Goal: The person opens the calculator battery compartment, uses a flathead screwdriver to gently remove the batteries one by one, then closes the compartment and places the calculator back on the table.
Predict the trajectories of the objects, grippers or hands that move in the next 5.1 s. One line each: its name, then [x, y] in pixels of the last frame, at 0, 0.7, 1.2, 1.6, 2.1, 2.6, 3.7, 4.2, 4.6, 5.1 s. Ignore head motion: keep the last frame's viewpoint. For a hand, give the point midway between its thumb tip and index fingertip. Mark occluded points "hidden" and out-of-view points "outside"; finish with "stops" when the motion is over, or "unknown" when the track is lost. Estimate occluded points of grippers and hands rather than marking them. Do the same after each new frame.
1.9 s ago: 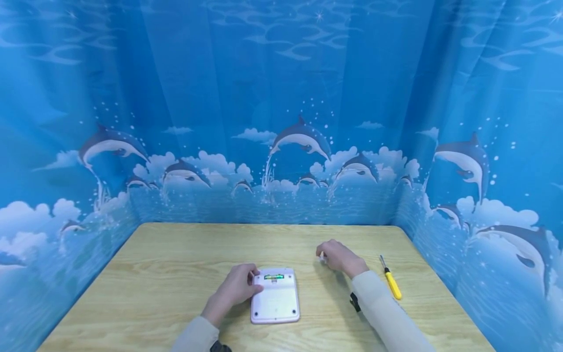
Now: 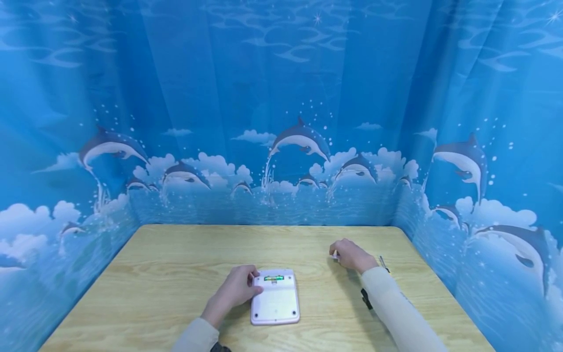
small white battery cover: [335, 257] [337, 256] [339, 256] [341, 255] [340, 255] [340, 254] [347, 256] stops
yellow-handled screwdriver: [384, 266] [384, 266] [384, 266] [384, 266] [384, 266] [384, 266] [384, 266] [385, 278] [385, 278] [363, 264]
right hand: [333, 259] [333, 258] [336, 258] [336, 258] [336, 257] [337, 256] [380, 260] [390, 274] [390, 275] [367, 265]

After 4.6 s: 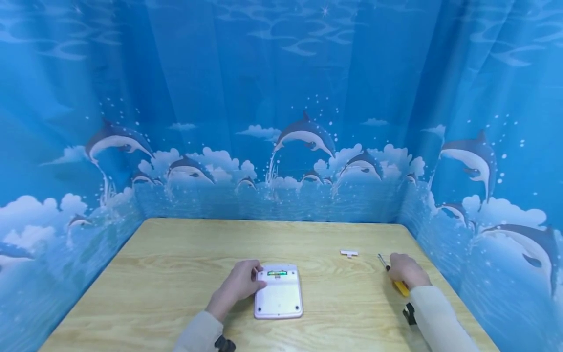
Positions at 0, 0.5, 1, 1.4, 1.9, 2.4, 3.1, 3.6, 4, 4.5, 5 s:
yellow-handled screwdriver: [393, 276] [371, 261] [348, 256] [333, 255] [324, 258] [318, 259] [314, 259] [310, 260] [306, 261] [304, 260] [300, 260]
right hand: [394, 273] [371, 262] [342, 258] [326, 257] [316, 259] [312, 263] [307, 262] [303, 264] [300, 265] [299, 265] [303, 259]

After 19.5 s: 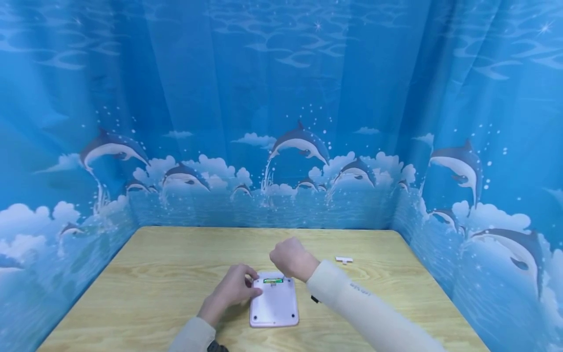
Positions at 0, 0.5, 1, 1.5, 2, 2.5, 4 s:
yellow-handled screwdriver: [286, 271] [291, 265] [301, 268] [302, 270] [301, 268] [303, 261] [333, 267]
right hand: [286, 266] [293, 267] [298, 272] [298, 275] [297, 272] [297, 266] [330, 273]

